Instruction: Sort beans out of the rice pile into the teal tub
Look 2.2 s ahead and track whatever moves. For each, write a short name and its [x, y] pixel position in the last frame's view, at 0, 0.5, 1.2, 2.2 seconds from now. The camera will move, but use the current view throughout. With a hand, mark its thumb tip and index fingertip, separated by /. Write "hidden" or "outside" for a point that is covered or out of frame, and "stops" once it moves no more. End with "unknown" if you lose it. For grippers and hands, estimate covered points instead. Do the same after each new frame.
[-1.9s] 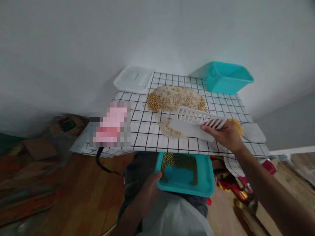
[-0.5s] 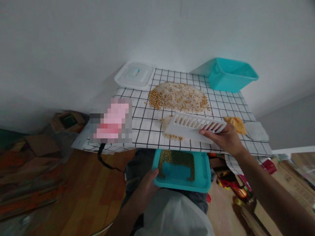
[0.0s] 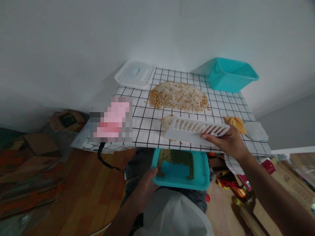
right hand: [203, 138]/[202, 135] [202, 140]/[201, 136] [200, 142]/[198, 138] [201, 144]/[198, 140]

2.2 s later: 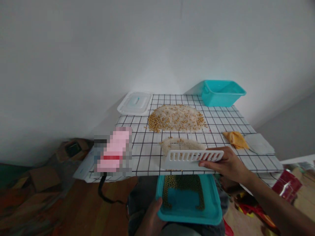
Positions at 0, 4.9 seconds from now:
white slotted plastic scraper: [193, 159] [174, 159]
left hand: [162, 195]/[174, 189] [169, 196]/[174, 186]
right hand: [202, 167]/[199, 163] [191, 168]/[182, 161]

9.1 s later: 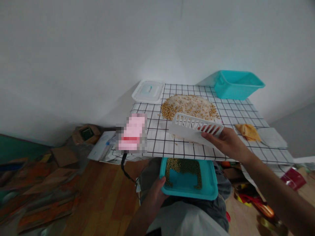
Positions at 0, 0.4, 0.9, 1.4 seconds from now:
white slotted plastic scraper: [194, 128] [193, 131] [196, 131] [198, 140]
right hand: [204, 135]/[199, 131] [203, 138]/[197, 132] [205, 139]/[200, 134] [210, 146]/[202, 138]

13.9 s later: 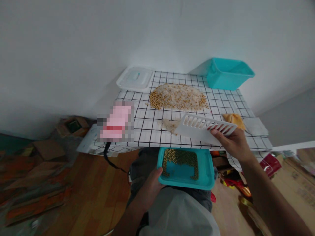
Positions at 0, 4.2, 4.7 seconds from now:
white slotted plastic scraper: [204, 128] [195, 126] [191, 127]
teal tub containing beans: [185, 168] hidden [173, 164]
right hand: [212, 133]/[209, 130] [203, 129]/[200, 126] [199, 131]/[196, 127]

